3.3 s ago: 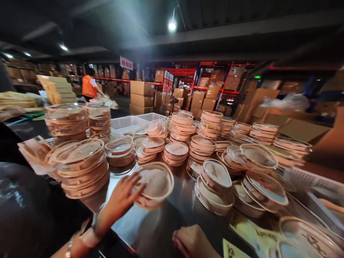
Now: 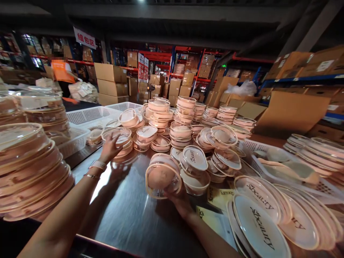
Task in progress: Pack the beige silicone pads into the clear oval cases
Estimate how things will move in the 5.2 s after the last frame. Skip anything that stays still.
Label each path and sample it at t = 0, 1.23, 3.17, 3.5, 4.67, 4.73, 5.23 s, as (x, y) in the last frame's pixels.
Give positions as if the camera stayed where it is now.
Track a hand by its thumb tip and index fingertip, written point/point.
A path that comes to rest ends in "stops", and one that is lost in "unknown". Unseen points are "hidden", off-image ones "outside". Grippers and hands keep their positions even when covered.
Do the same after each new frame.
clear oval case with beauty label: (163, 178) (167, 176) (142, 157) (145, 157) stops
pair of beige silicone pads: (162, 178) (166, 179) (172, 177) (167, 182) (171, 182) (166, 178) (166, 182)
yellow and white beauty packet: hidden hidden (171, 181) (138, 201) stops
right hand: (163, 191)/(171, 175) (184, 174)/(186, 185) (180, 181)/(179, 177) (177, 183)/(174, 173) (178, 186)/(175, 185) (177, 187)/(172, 184) (181, 186)/(179, 177)

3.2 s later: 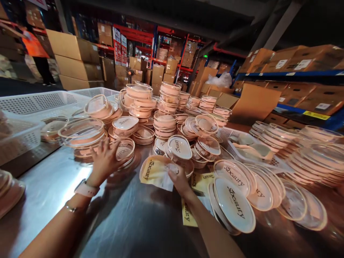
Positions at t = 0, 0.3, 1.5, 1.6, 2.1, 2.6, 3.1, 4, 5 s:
pair of beige silicone pads: (157, 169) (152, 175) (156, 175) (151, 172) (151, 175) (149, 173) (148, 182) (149, 183) (149, 174)
yellow and white beauty packet: (156, 173) (119, 195) stops
left hand: (125, 159)/(121, 144) (122, 157)/(117, 144) (145, 170)/(145, 158) (145, 169)/(148, 162) (145, 173)/(145, 168) (144, 174)/(144, 168) (140, 169)/(141, 164) (132, 162)/(129, 160) (149, 168)/(146, 173)
right hand: (166, 172)/(164, 168) (163, 174)/(159, 165) (163, 179)/(160, 177) (163, 180)/(158, 177) (167, 176)/(165, 168) unknown

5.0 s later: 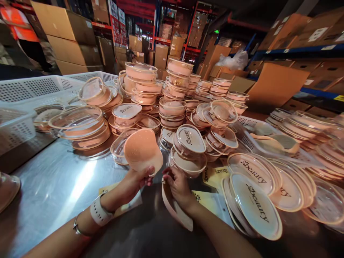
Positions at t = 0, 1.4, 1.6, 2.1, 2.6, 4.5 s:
pair of beige silicone pads: (156, 171) (155, 180) (156, 182) (158, 186) (158, 186) (158, 182)
left hand: (156, 166)/(153, 170) (160, 175)/(155, 167) (160, 177)/(155, 171) (161, 181)/(153, 174) (161, 181)/(154, 176) (161, 181)/(165, 187)
right hand: (163, 173)/(161, 175) (161, 178)/(159, 185) (163, 179)/(166, 189) (164, 181)/(170, 190) (163, 182)/(170, 190) (167, 175)/(165, 178)

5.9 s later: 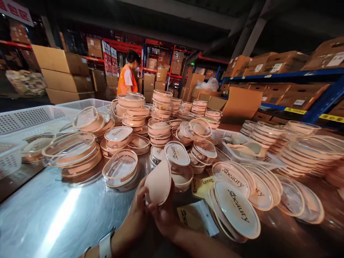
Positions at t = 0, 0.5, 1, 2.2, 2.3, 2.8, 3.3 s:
clear oval case with beauty label: (120, 168) (116, 170) (121, 169) (139, 188) (141, 192) (145, 189) (145, 179)
pair of beige silicone pads: (159, 182) hidden hidden (143, 190) (145, 195) (145, 193) (144, 182)
left hand: (152, 202)/(153, 185) (132, 175)/(130, 170) (124, 172)/(129, 170) (140, 189)/(145, 186) (142, 193)/(148, 191) (143, 192)/(146, 171) (139, 187)/(142, 164)

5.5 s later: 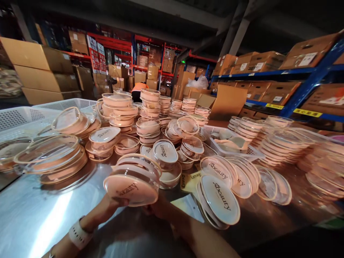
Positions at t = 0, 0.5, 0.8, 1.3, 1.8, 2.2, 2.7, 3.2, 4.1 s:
clear oval case with beauty label: (133, 181) (135, 174) (129, 186) (135, 184) (129, 181) (134, 190) (136, 188) (133, 181) (136, 176)
pair of beige silicone pads: (133, 185) (135, 178) (130, 189) (136, 187) (129, 184) (134, 195) (136, 192) (133, 184) (136, 179)
left hand: (129, 199)/(133, 185) (126, 189)/(122, 164) (120, 194)/(133, 179) (129, 194)/(144, 184) (135, 194)/(142, 183) (127, 194)/(136, 181) (124, 190)/(134, 179) (130, 195)/(145, 182) (123, 182)/(129, 170)

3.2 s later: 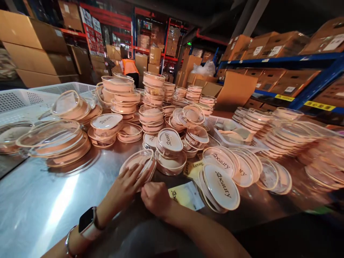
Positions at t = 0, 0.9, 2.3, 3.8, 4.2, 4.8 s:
clear oval case with beauty label: (138, 168) (141, 164) (66, 164) (13, 175) stops
pair of beige silicone pads: (138, 171) (141, 166) (67, 166) (15, 178) stops
left hand: (136, 181)/(150, 170) (128, 168)/(134, 157) (43, 184)/(56, 165) unknown
right hand: (142, 185)/(146, 194) (157, 165)/(155, 177) (143, 185)/(142, 191) stops

